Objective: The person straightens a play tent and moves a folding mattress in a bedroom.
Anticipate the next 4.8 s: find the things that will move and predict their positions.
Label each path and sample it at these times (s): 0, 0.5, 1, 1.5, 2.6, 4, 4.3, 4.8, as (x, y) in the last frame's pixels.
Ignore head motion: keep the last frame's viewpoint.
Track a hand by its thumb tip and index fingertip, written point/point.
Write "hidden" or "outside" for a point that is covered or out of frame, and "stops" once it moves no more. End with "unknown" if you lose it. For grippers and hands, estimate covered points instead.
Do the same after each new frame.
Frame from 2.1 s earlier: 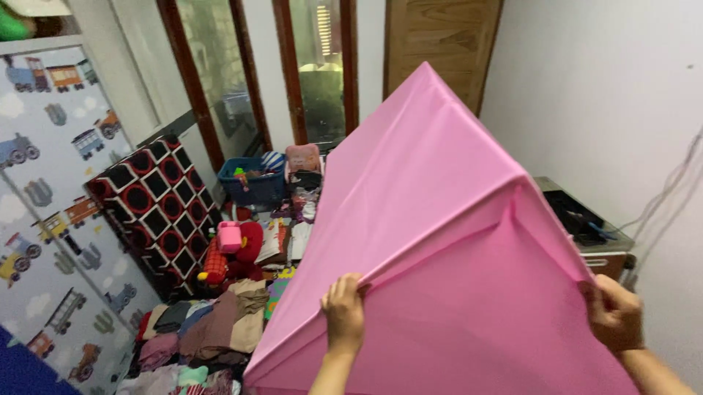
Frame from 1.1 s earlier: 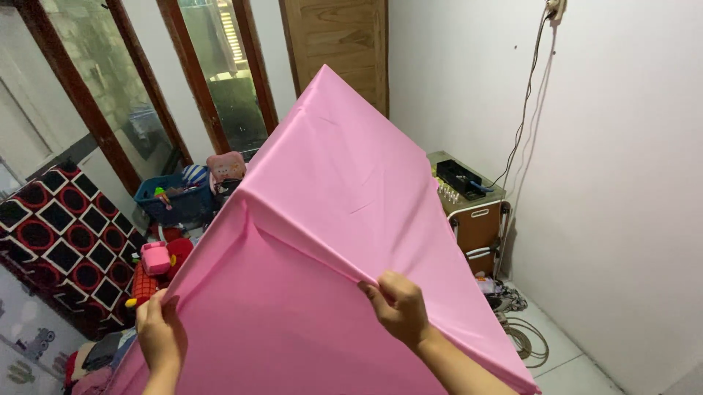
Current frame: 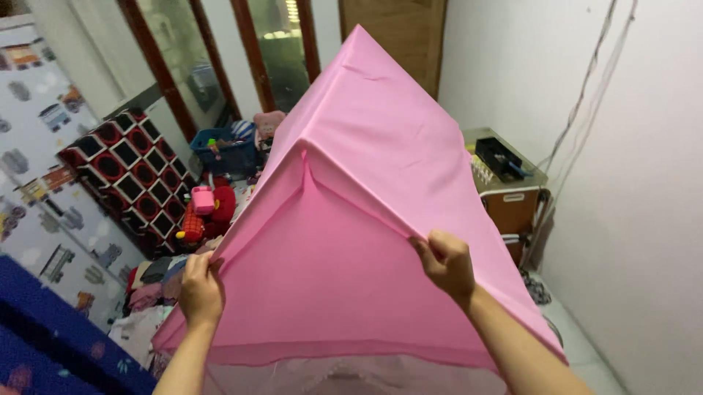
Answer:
pink play tent: (341, 219) (341, 278) (353, 371) outside outside outside hidden hidden
left hand: (218, 256)/(214, 253) (190, 354)/(186, 348) outside outside outside unknown
right hand: (412, 238)/(435, 254) (432, 302)/(459, 318) (497, 380)/(502, 383) outside outside outside outside outside

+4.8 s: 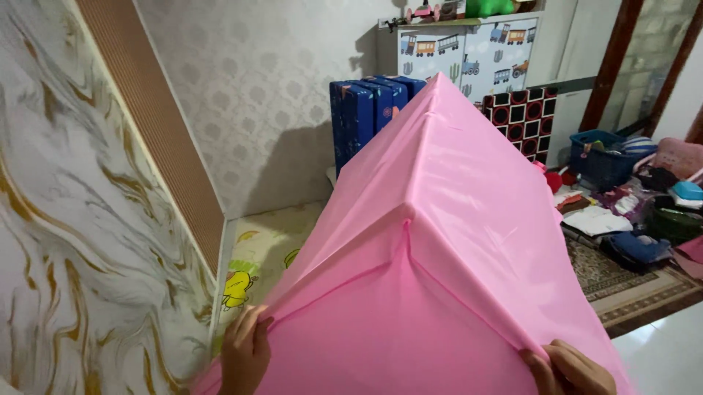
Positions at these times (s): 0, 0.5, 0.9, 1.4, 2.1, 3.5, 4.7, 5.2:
pink play tent: (415, 266) (385, 268) (358, 268) (330, 270) (303, 265) (308, 239) (347, 221) (349, 229)
left hand: (267, 318)/(263, 306) (234, 335)/(229, 324) (215, 343)/(211, 334) (194, 351)/(192, 341) (176, 354)/(173, 348) unknown
right hand: (527, 350)/(549, 371) (489, 336)/(495, 338) (460, 309)/(470, 318) (426, 283)/(439, 294) (387, 269)/(406, 279) (402, 267)/(409, 273) (418, 240)/(429, 242) (427, 224)/(443, 229)

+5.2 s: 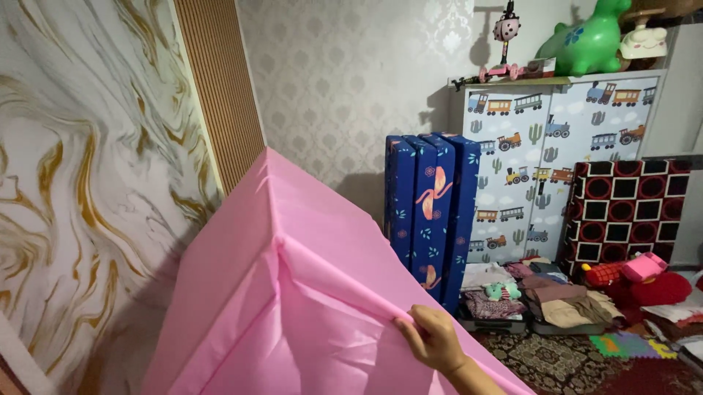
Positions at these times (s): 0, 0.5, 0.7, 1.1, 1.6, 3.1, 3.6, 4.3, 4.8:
pink play tent: (297, 302) (294, 278) (295, 264) (271, 260) (237, 253) (272, 197) (289, 231) (322, 216) (375, 230)
right hand: (398, 319)/(419, 332) (399, 282)/(416, 299) (394, 268)/(410, 286) (361, 268)/(373, 287) (316, 253)/(327, 271) (330, 217)/(340, 224) (356, 279)/(357, 282) (386, 226)/(393, 230) (417, 219)/(419, 223)

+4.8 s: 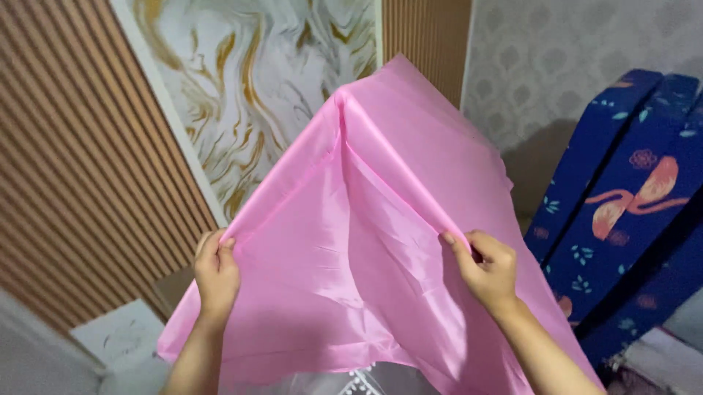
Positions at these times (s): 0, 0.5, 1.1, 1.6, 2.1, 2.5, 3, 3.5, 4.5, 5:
pink play tent: (373, 219) (392, 264) (399, 321) (438, 392) outside outside outside outside (472, 392) outside
left hand: (229, 240)/(230, 234) (231, 304)/(230, 298) outside outside outside outside outside outside outside outside
right hand: (447, 239)/(452, 245) (487, 273)/(493, 279) (518, 313)/(525, 319) (553, 357)/(554, 358) (570, 379)/(575, 379) (587, 394)/(588, 390) (555, 352)/(556, 349) (524, 316)/(527, 312) (546, 322)/(547, 322) (525, 331)/(530, 329)

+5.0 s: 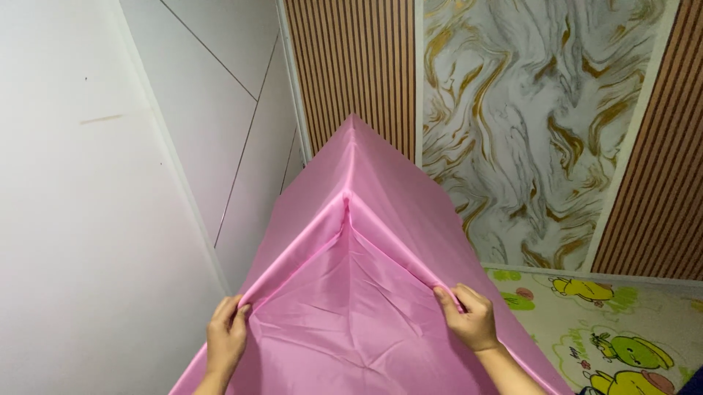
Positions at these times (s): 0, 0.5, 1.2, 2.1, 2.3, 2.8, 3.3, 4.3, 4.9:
pink play tent: (351, 274) (345, 276) (347, 273) (341, 283) (339, 280) (332, 289) (322, 285) stops
left hand: (245, 306)/(246, 298) (238, 309)/(237, 301) (250, 302)/(248, 292) (247, 309)/(242, 286) (244, 307)/(240, 287) (235, 310)/(238, 298) (228, 311)/(232, 298) stops
right hand: (436, 290)/(452, 305) (415, 289)/(431, 302) (418, 282)/(430, 294) (422, 294)/(428, 293) (421, 297)/(428, 296) (420, 315)/(426, 312) (416, 324)/(421, 320) stops

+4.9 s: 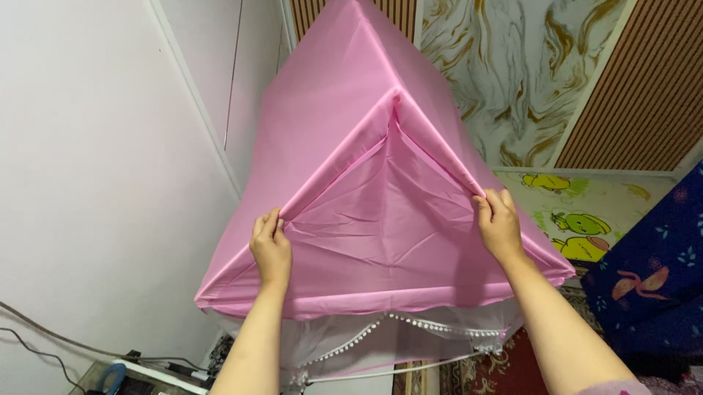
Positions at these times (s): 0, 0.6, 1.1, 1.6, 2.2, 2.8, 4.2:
pink play tent: (379, 178) (384, 182) (384, 190) (379, 207) (416, 210) (447, 203) (424, 149)
left hand: (278, 223)/(279, 209) (283, 225)/(282, 214) (277, 243)/(250, 234) (266, 261)/(248, 260) (290, 249)/(274, 245) (332, 216)/(315, 207) (336, 170)/(327, 152)
right hand: (477, 198)/(479, 198) (485, 202)/(486, 201) (488, 210)/(489, 209) (499, 239)/(496, 237) (532, 259)/(535, 259) (554, 240)/(557, 242) (504, 191)/(510, 191)

